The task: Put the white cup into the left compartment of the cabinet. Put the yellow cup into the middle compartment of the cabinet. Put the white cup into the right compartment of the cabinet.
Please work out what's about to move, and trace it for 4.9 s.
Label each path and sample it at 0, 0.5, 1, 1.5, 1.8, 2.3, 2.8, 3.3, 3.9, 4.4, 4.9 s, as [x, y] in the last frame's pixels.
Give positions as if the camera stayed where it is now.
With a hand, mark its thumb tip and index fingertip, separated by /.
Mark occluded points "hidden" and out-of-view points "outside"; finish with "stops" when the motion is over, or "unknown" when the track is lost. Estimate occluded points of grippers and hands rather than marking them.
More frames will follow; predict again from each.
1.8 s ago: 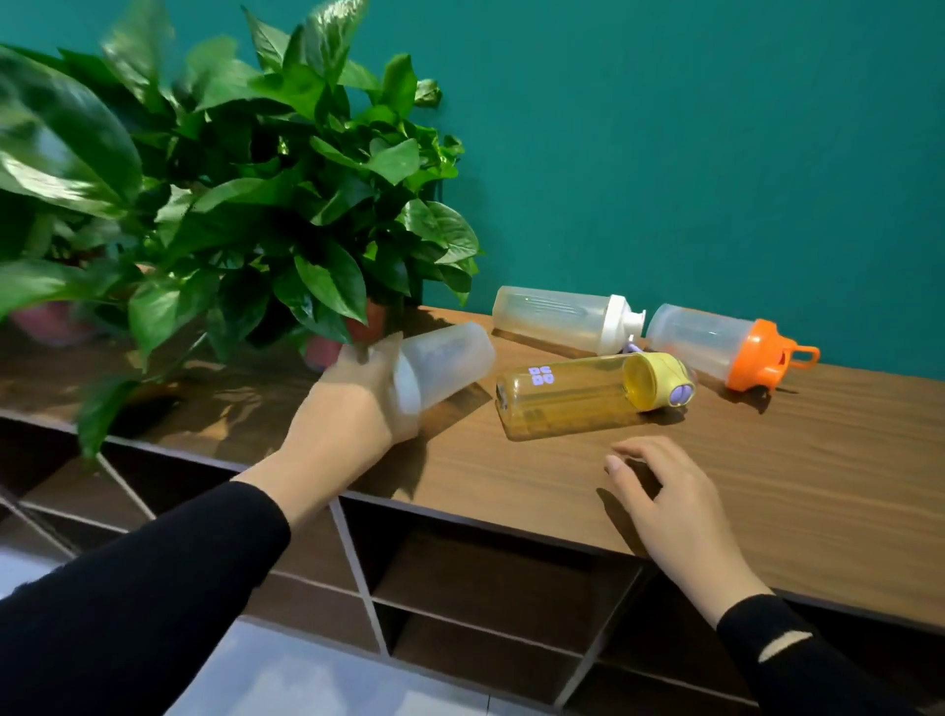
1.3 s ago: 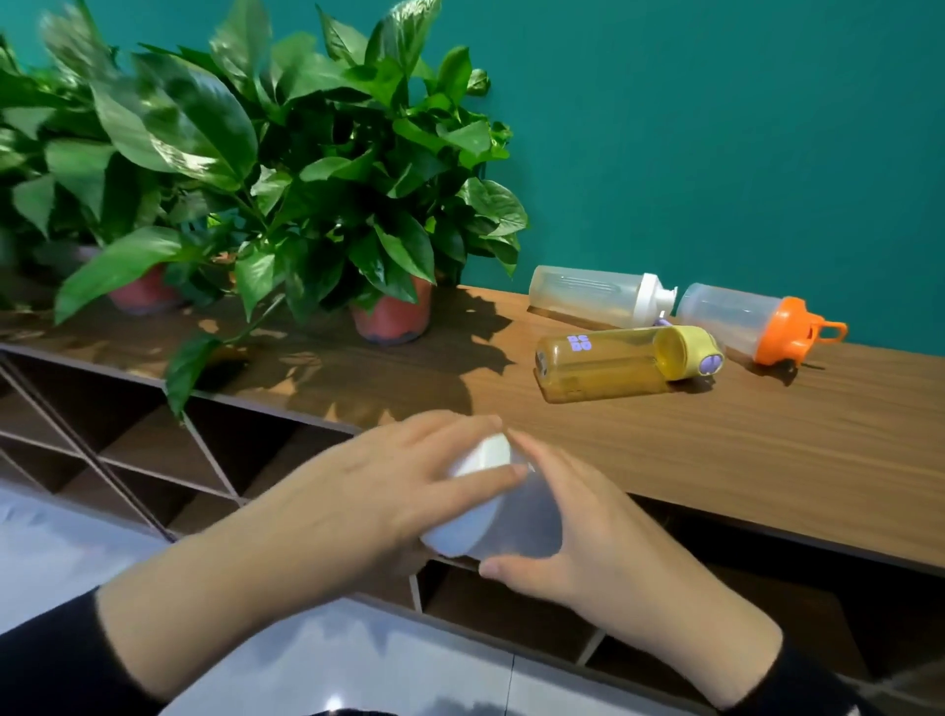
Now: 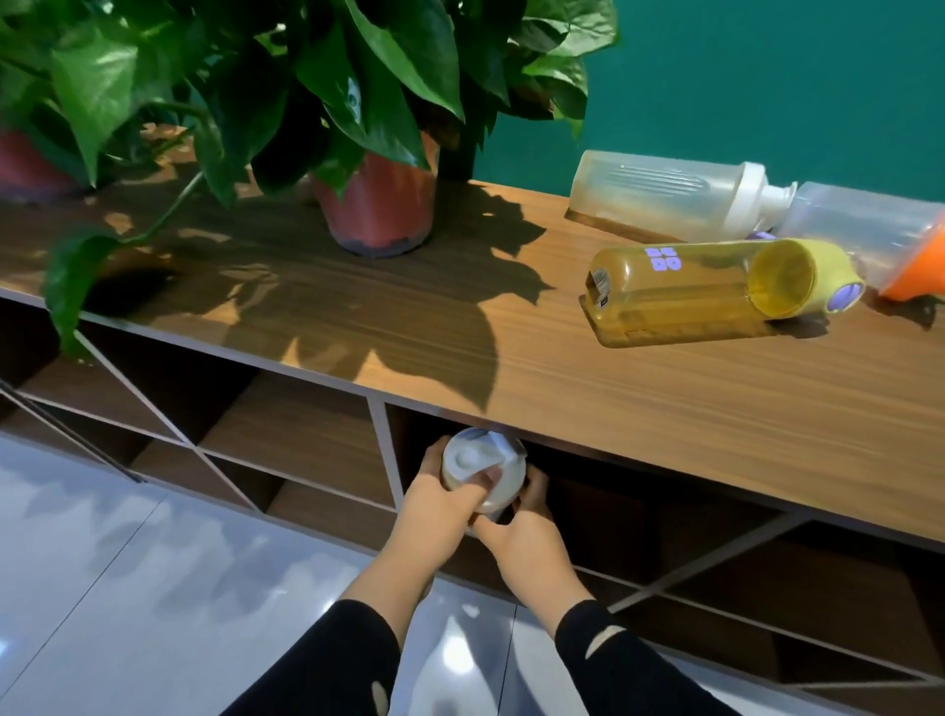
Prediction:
yellow bottle with purple button: [719, 289] [719, 289] [739, 290] [830, 315] [864, 535] [654, 569] [625, 511] [630, 508] [640, 515] stops
left hand: [492, 475]/[464, 438] [510, 523]/[513, 523] [726, 316]/[707, 220] [769, 417]/[738, 278] [873, 687]/[750, 467] [655, 627]/[645, 563] [606, 541]/[578, 501] [609, 542]/[582, 504] [819, 523]/[804, 502] [722, 244]/[731, 137] [707, 265]/[708, 178]
right hand: [467, 516]/[512, 468] [656, 514]/[625, 544] [787, 345]/[771, 331] [930, 345]/[902, 344] [881, 623]/[912, 485] [626, 617]/[678, 532] [613, 534]/[636, 521] [616, 534]/[640, 523] outside [868, 374]/[875, 327] [885, 376]/[888, 330]

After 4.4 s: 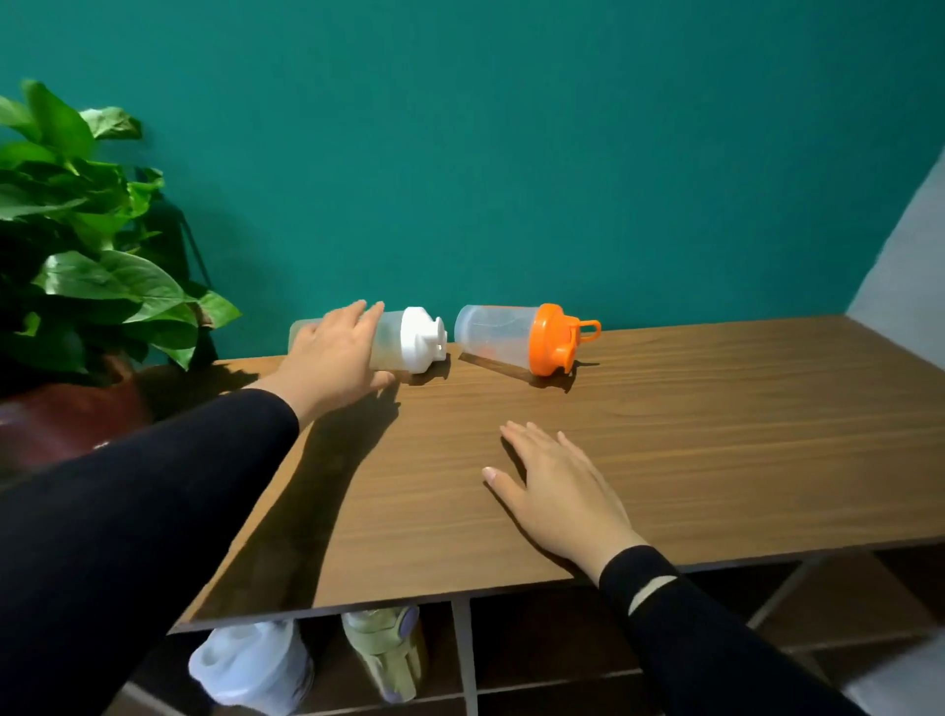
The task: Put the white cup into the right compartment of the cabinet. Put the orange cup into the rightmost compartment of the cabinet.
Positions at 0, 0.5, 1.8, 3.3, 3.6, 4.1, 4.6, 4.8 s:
tall clear shaker cup with white lid: [372, 341] [363, 361] [544, 635] [535, 626] stops
clear shaker cup with orange lid: [521, 338] [521, 338] [521, 338] [528, 336] [540, 329] [772, 587] [686, 679] [674, 631]
left hand: [396, 378]/[377, 301] [388, 397]/[372, 332] [582, 702]/[527, 628] [521, 368]/[527, 298] [538, 369]/[532, 304] [762, 680]/[719, 503] [673, 688]/[664, 627] [660, 608]/[651, 590]
right hand: [486, 461]/[502, 415] [492, 460]/[508, 416] [552, 652]/[564, 614] [576, 437]/[584, 408] [580, 432]/[597, 398] outside/[785, 535] outside/[704, 638] [650, 663]/[702, 604]

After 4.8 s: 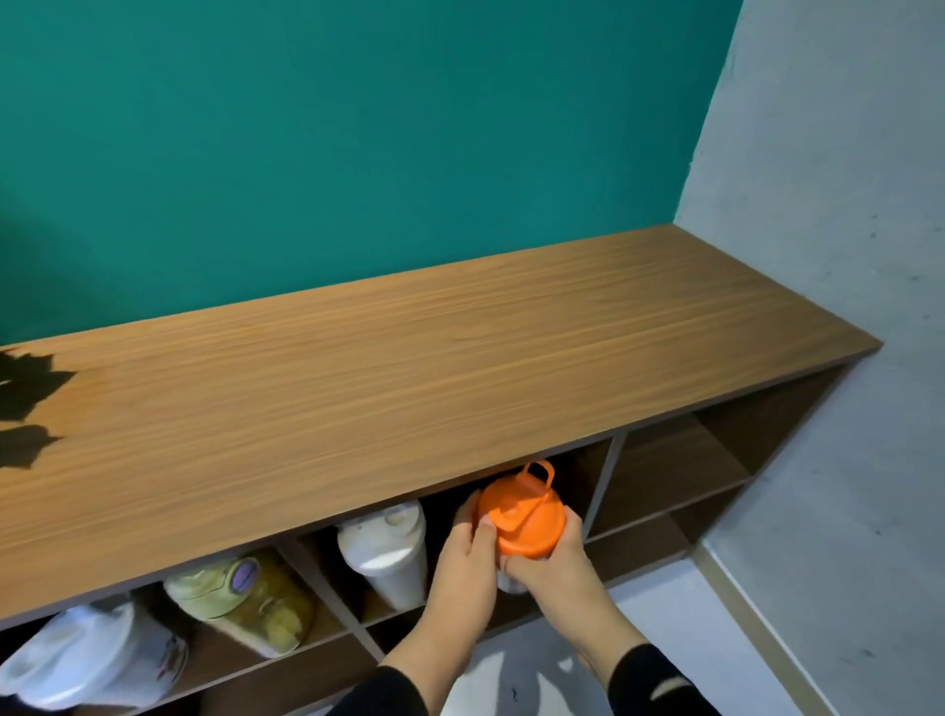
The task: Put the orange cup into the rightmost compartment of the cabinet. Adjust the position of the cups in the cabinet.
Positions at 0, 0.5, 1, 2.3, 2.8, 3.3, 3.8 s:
tall clear shaker cup with white lid: [387, 552] [387, 552] [387, 552] [396, 541] [404, 539] stops
clear shaker cup with orange lid: [520, 527] [512, 512] [516, 507] stops
left hand: [496, 509]/[496, 496] [482, 507]/[485, 490] [478, 504]/[504, 516] [400, 592]/[383, 553] [364, 647]/[379, 617] [240, 671]/[226, 619] [219, 646]/[205, 601]
right hand: [492, 559]/[546, 498] [495, 541]/[526, 509] [513, 530]/[548, 497] [432, 564]/[437, 518] [413, 634]/[418, 658] [269, 638]/[290, 591] [265, 656]/[285, 602]

